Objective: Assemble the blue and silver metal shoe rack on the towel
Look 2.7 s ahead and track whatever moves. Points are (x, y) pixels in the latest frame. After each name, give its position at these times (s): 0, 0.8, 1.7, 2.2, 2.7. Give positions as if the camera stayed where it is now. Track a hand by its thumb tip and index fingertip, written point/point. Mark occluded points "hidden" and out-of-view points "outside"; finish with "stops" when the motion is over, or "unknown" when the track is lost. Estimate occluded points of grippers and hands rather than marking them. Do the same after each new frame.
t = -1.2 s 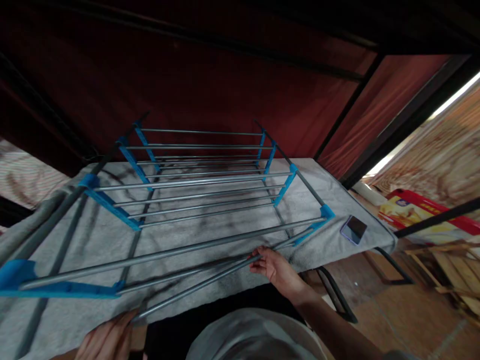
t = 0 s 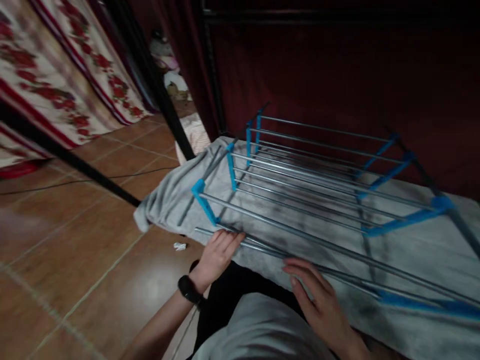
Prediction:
blue and silver metal shoe rack: (304, 205) (304, 205) (304, 205) (286, 187) (286, 187)
silver metal rod: (271, 252) (261, 241) (264, 239) stops
left hand: (228, 247)/(243, 236) (197, 225)/(198, 213) (195, 207)/(202, 201) (198, 194)/(210, 205) (189, 190)/(206, 206)
right hand: (291, 283)/(280, 271) (286, 255)/(278, 241) (288, 255)/(278, 242) (288, 254)/(277, 238) (244, 241)/(237, 223)

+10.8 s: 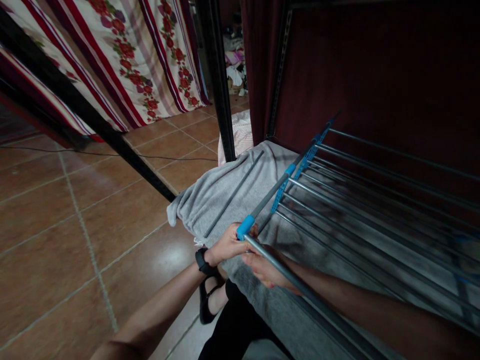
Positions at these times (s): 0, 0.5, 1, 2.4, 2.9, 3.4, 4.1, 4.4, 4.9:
blue and silver metal shoe rack: (349, 230) (346, 230) (352, 235) (370, 249) (369, 245) (371, 248) (374, 255) (381, 265) (380, 264)
silver metal rod: hidden hidden (312, 306) (325, 307) (328, 312) (330, 313) (336, 327) (338, 347) (336, 344)
left hand: (261, 248)/(249, 246) (261, 242)/(250, 242) (258, 245)/(249, 242) (249, 252)/(258, 240) (254, 256)/(259, 235) (260, 262)/(263, 250) (254, 259)/(258, 243) (246, 252)/(255, 233) (246, 239)/(258, 240)

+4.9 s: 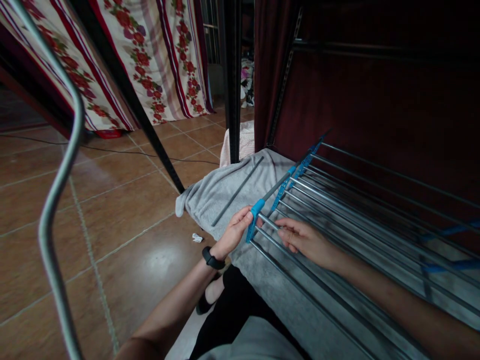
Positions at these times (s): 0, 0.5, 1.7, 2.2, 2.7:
right hand: (275, 233)/(271, 230) (277, 234)/(269, 231) (272, 239)/(271, 245) unknown

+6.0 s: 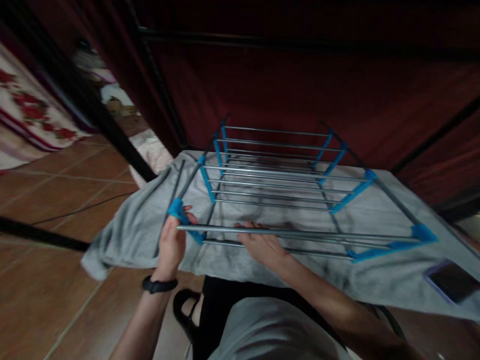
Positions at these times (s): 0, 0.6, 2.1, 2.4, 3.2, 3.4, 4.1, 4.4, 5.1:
blue and silver metal shoe rack: (276, 195) (265, 200) (269, 193) (272, 194) (265, 195) (264, 193) (265, 194) (266, 196) (284, 190)
silver metal rod: (289, 236) (265, 236) (282, 233) (286, 234) (261, 233) (262, 233) (261, 235) (260, 235) (281, 229)
left hand: (176, 215)/(186, 210) (170, 220)/(189, 212) (179, 214)/(186, 211) (168, 212)/(183, 209) (167, 205)/(180, 198) (168, 204)/(180, 199) (168, 206)/(181, 201) (166, 205)/(180, 201) (261, 269)/(288, 264)
right hand: (243, 239)/(235, 232) (238, 238)/(234, 239) (238, 234)/(235, 234) (237, 254)/(227, 245) (247, 230)/(240, 222) (247, 228)/(240, 221) (245, 230)/(238, 223) (241, 228)/(236, 224) (338, 267)/(329, 260)

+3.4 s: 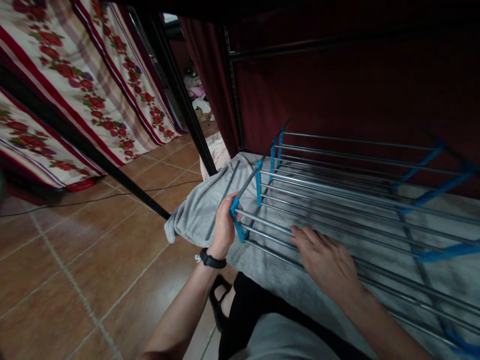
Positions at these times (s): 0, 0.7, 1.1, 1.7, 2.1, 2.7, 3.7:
blue and silver metal shoe rack: (323, 208) (323, 209) (324, 212) (353, 211) (353, 211) (359, 209) (355, 212)
silver metal rod: (313, 253) (312, 255) (311, 254) (340, 257) stops
left hand: (230, 198)/(238, 196) (230, 200)/(239, 198) (228, 199)/(238, 197) (309, 294)/(351, 307) (398, 306)/(428, 301) (412, 298)/(423, 293) (404, 293)/(411, 295)
right hand: (298, 242)/(291, 232) (296, 244)/(288, 234) (292, 240)/(286, 234) (434, 348)/(415, 329) outside outside outside

